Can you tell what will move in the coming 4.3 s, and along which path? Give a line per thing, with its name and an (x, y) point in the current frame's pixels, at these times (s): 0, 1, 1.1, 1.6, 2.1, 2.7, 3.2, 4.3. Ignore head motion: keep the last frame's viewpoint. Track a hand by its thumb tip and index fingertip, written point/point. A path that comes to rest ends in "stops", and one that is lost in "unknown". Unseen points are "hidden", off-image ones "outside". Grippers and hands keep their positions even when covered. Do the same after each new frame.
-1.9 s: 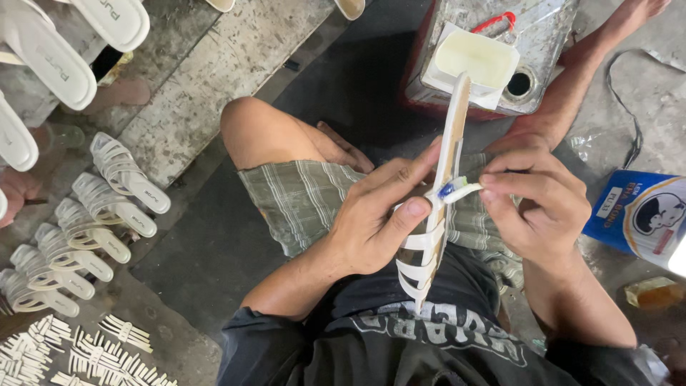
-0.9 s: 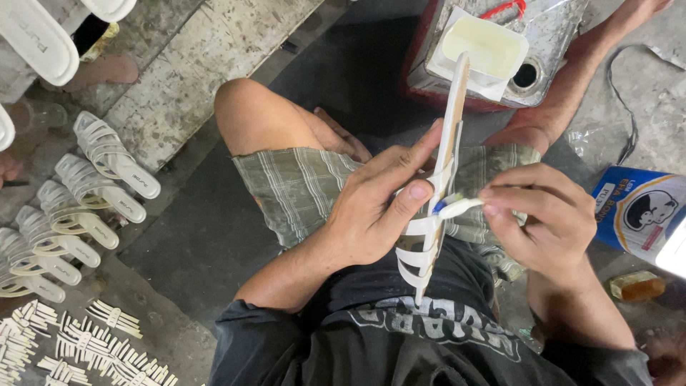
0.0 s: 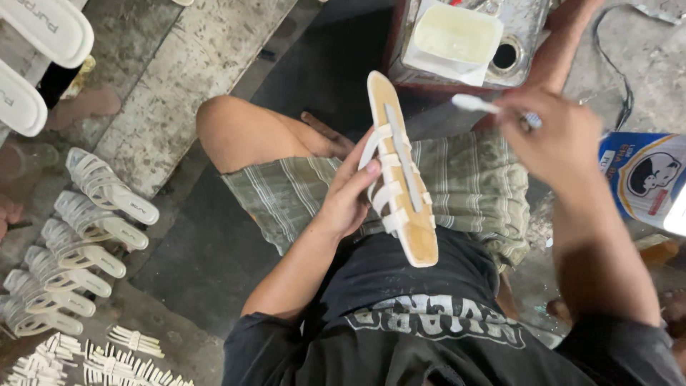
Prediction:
white and blue toothbrush: (496, 109) (462, 182) (458, 188) (462, 218) (463, 218) (466, 207) (465, 223) (503, 39)
white strappy sandal with tan underside: (401, 172) (413, 175) (412, 175) (405, 170) (407, 168) (404, 162) (402, 161) (469, 171)
left hand: (375, 166)/(383, 129) (405, 189)/(393, 126) (406, 188)/(394, 126) (399, 184)/(385, 124) (402, 183)/(387, 123) (402, 185)/(382, 126) (396, 179)/(379, 125) (428, 154)/(460, 93)
right hand: (505, 118)/(503, 110) (468, 183)/(469, 174) (464, 188)/(465, 179) (467, 211)/(467, 205) (467, 214)/(467, 206) (474, 205)/(474, 198) (469, 218)/(469, 211) (485, 111)/(472, 83)

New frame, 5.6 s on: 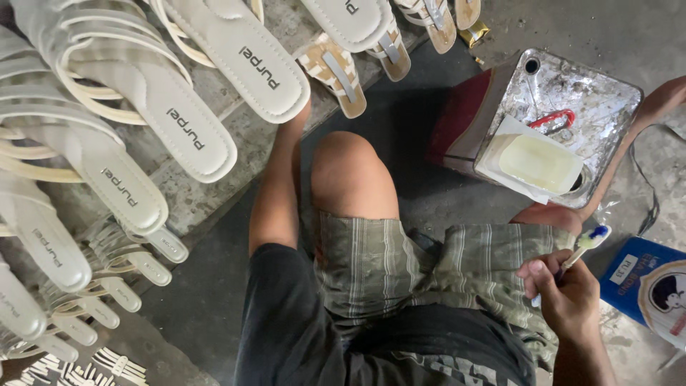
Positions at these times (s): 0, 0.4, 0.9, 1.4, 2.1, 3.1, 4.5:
white and blue toothbrush: (571, 261) (554, 256) (550, 258) (544, 256) (539, 256) (539, 257) (543, 260)
white strappy sandal with tan underside: (334, 73) (342, 60) (345, 60) (337, 68) (348, 64) (355, 64) (336, 68)
left hand: (309, 82)/(303, 71) (297, 102)/(282, 87) (329, 73)/(313, 36) (316, 75)/(296, 50) (322, 67)/(296, 34) (326, 65)/(316, 54) (317, 75)/(297, 52)
right hand: (538, 262)/(545, 272) (524, 259)/(532, 266) (521, 261)/(529, 270) (517, 259)/(525, 269) stops

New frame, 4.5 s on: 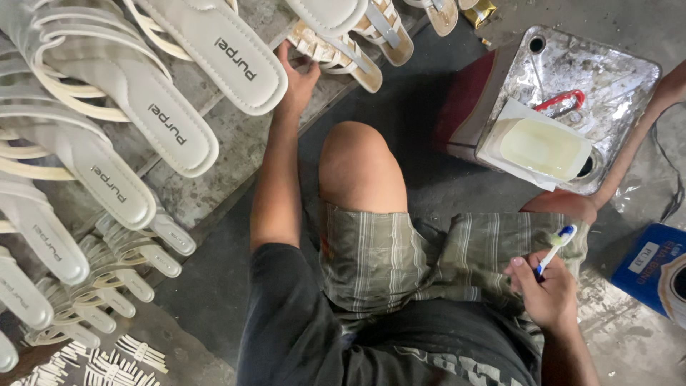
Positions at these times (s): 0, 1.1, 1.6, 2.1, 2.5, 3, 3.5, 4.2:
white and blue toothbrush: (548, 258) (547, 257) (543, 245) (540, 246) (535, 243) (497, 259) (493, 259) (495, 247)
white strappy sandal with tan underside: (336, 56) (320, 86) (266, 114) (253, 92) (258, 101) stops
white strappy sandal with tan underside: (386, 30) (386, 30) (386, 30) (386, 30) (386, 30) (390, 101) (371, 119) (379, 56)
left hand: (316, 63)/(295, 39) (303, 102)/(287, 84) (215, 127)/(206, 119) (225, 121)/(214, 113) (257, 133)/(236, 118) (381, 125)/(385, 115) (376, 140)/(375, 143) (327, 58)/(342, 56)
right hand: (519, 259)/(526, 268) (518, 258)/(526, 268) (515, 247)/(522, 259) (512, 251)/(520, 258) (506, 245)/(516, 255) (474, 264)/(490, 268) (471, 267)/(487, 274) (473, 256)/(487, 264)

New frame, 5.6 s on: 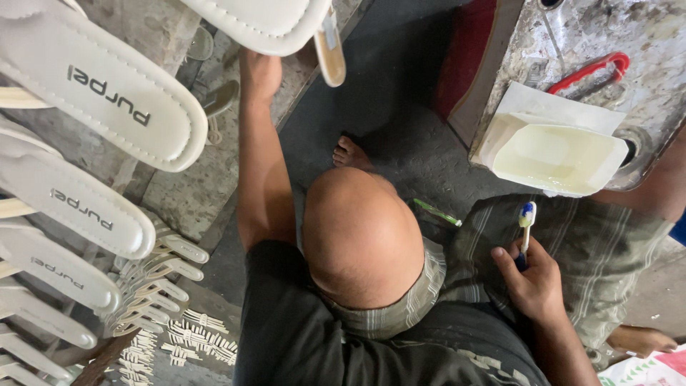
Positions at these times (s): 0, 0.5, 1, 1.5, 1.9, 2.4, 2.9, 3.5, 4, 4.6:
white and blue toothbrush: (525, 237) (527, 236) (528, 237) (529, 237) (528, 238) (525, 235) (555, 222) (569, 229) (583, 214) (588, 213)
white strappy sandal with tan underside: (219, 107) (219, 107) (219, 107) (219, 107) (219, 107) (219, 107) (201, 108) (180, 110) (254, 327) outside
white strappy sandal with tan underside: (329, 43) (362, 10) (349, 17) (347, 7) (348, 5) (353, 4) hidden hidden hidden hidden
left hand: (273, 29)/(275, 16) (282, 11)/outside (286, 32)/(268, 11) (300, 15)/outside (300, 12)/outside (306, 17)/outside (200, 138)/(188, 139) (168, 133)/(167, 125) (221, 338)/(216, 324) outside
right hand: (497, 252)/(513, 260) (499, 252)/(514, 260) (501, 252)/(515, 260) (501, 252)/(516, 260) (501, 251)/(515, 261) (498, 249)/(512, 258) (525, 232)/(534, 243) (535, 234)/(546, 245) (542, 218)/(551, 228) (548, 218)/(558, 225)

